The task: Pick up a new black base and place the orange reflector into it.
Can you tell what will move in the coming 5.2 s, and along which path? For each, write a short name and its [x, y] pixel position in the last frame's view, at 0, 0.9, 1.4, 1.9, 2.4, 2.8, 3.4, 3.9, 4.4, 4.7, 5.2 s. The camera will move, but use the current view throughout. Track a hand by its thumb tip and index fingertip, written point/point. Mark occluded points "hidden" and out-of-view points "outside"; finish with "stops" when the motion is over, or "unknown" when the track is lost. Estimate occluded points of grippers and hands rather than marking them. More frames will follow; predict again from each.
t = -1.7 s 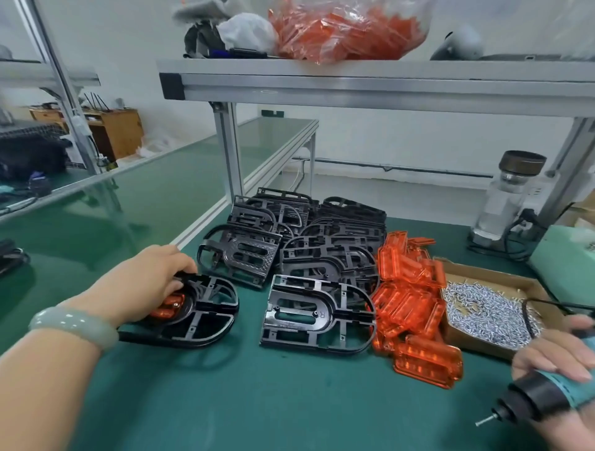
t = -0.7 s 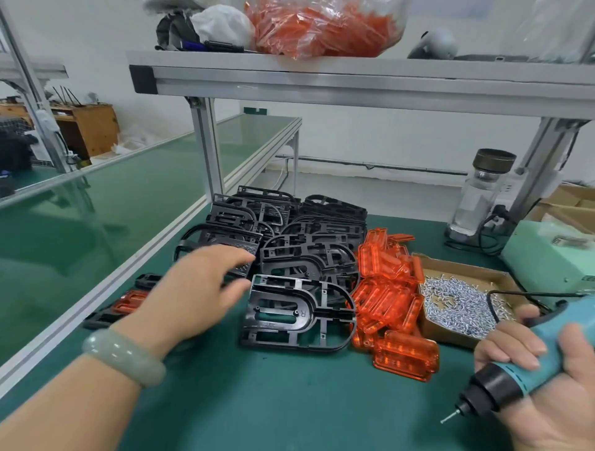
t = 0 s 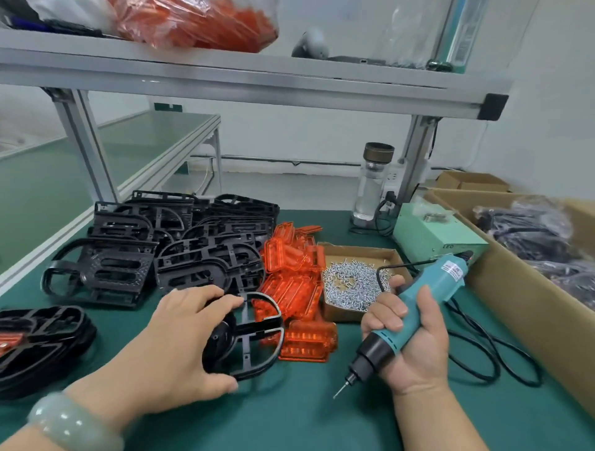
black plastic pedal base: [221, 339] [288, 397] stops
orange reflector: hidden hidden hidden [308, 304] [323, 311] [326, 329] [293, 350] [260, 401] stops
left hand: [239, 387]/[245, 291] outside/[310, 314] [327, 331]/[327, 311] [303, 289]/[300, 300] [315, 299]/[307, 305] [317, 309]/[312, 316] [286, 322]/[284, 331] [267, 362]/[259, 375] [270, 361]/[266, 358] [256, 378]/[261, 372] [263, 377]/[268, 372]
right hand: [426, 291]/[400, 281] [435, 290]/[407, 279] [438, 290]/[408, 279] [438, 289]/[406, 278] [439, 289]/[408, 278] [436, 289]/[407, 279] [438, 289]/[407, 280] [435, 291]/[404, 280] stops

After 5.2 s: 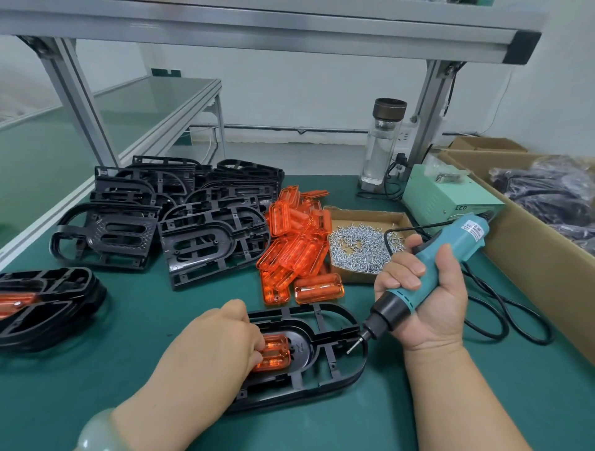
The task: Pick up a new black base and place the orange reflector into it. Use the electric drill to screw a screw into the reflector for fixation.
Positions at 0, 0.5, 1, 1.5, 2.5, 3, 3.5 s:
orange reflector: [262, 353] [269, 352] [275, 348] stops
left hand: [270, 333]/[274, 330] [274, 334]/[277, 332] [284, 327]/[286, 327] [333, 256]/[342, 255] [350, 239]/[357, 246] [371, 225]/[374, 228] [337, 219]/[347, 207]

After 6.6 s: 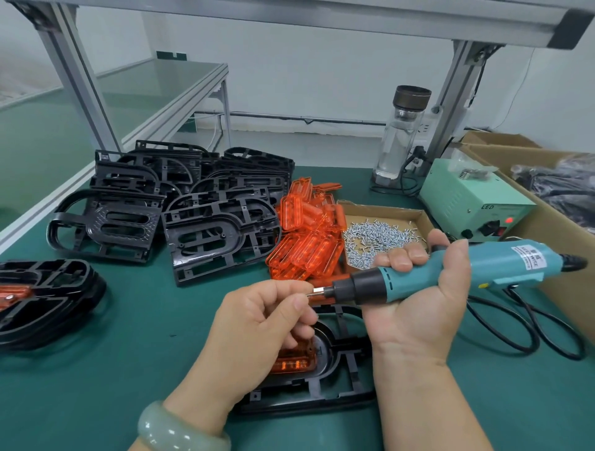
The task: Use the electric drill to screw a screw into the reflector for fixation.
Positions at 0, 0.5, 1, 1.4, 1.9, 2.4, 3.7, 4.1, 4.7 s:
teal electric screwdriver: hidden hidden [473, 266] [482, 256] [460, 242] [450, 237] [408, 216] [365, 210] [391, 216]
small silver screw: [305, 296] [306, 301] [316, 308] [332, 333] [327, 338] [326, 342] [322, 345] [321, 346] [319, 349]
left hand: [301, 296]/[314, 292] [302, 304]/[311, 302] [286, 334]/[291, 334] [309, 342]/[314, 334] [308, 341]/[313, 337] [309, 345]/[313, 342] [307, 346]/[311, 339] [310, 345]/[314, 338] [313, 342]/[315, 338]

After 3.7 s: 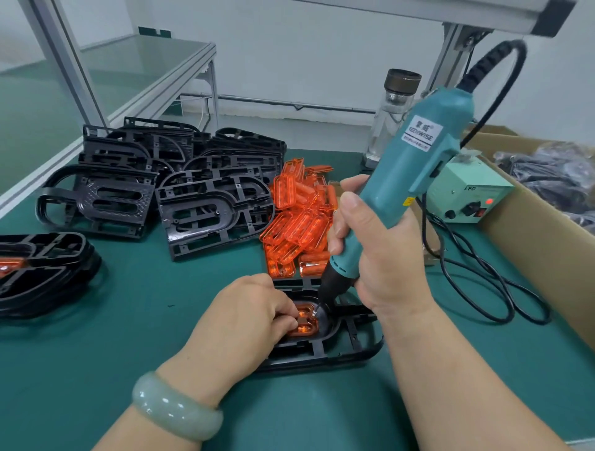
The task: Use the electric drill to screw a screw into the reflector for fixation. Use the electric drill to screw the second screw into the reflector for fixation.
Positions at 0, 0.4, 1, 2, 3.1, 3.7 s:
teal electric screwdriver: [398, 186] [358, 178] [382, 184] [397, 182] [453, 240] [454, 238]
left hand: [300, 313]/[304, 307] [304, 312]/[307, 306] [307, 309]/[308, 307] [305, 311]/[305, 307] [364, 208]/[381, 201] [360, 219]/[364, 225]
right hand: [339, 196]/[343, 189] [307, 210]/[303, 194] [311, 221]/[327, 216] [341, 196]/[339, 184] [452, 213]/[438, 210] [450, 213]/[438, 209]

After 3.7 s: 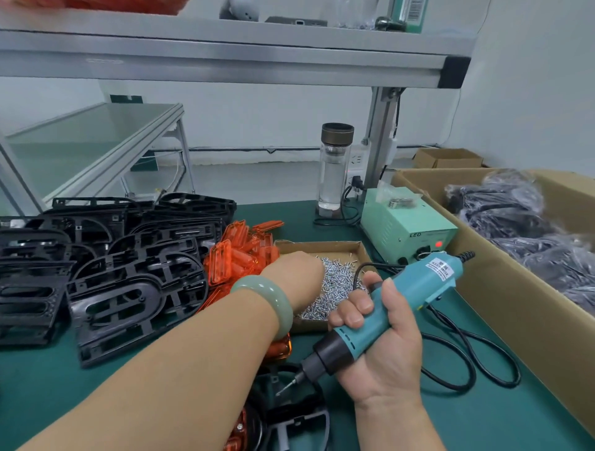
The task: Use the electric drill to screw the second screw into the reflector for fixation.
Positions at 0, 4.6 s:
teal electric screwdriver: [389, 311] [389, 353]
left hand: [306, 282]/[312, 287] [179, 442]/[186, 403]
right hand: [381, 282]/[369, 277] [360, 312]/[356, 323]

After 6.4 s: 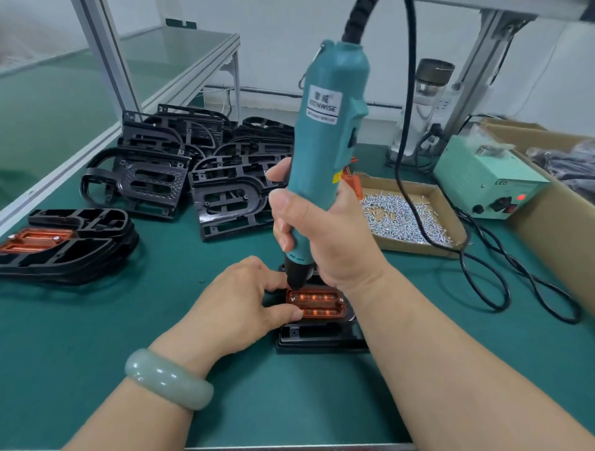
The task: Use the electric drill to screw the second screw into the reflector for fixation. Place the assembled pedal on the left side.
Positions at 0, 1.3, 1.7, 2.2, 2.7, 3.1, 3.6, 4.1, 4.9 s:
black plastic pedal base: [330, 310] [330, 310] [330, 310] [330, 310] [330, 310] [342, 307] [328, 313] [311, 298] [38, 211]
orange reflector: [316, 303] [316, 303] [316, 303] [316, 303] [316, 303] [320, 303] [304, 311] [203, 278] [20, 218]
teal electric screwdriver: [321, 153] [330, 161] [356, 168] [388, 173] [471, 202] [468, 239] [471, 241] [468, 243] [460, 240]
left hand: [307, 312]/[309, 300] [305, 312]/[308, 300] [305, 309]/[314, 292] [302, 309]/[303, 280] [301, 305]/[305, 280] [343, 293]/[336, 247] [306, 265]/[315, 242] [339, 328]/[323, 251] [42, 243]/[84, 212]
right hand: [270, 196]/[272, 180] [276, 203]/[277, 184] [297, 194]/[300, 179] [324, 190]/[326, 179] [435, 182]/[432, 182] [479, 211]/[455, 204] [473, 212]/[452, 204] [474, 215]/[452, 208] [441, 213]/[423, 202]

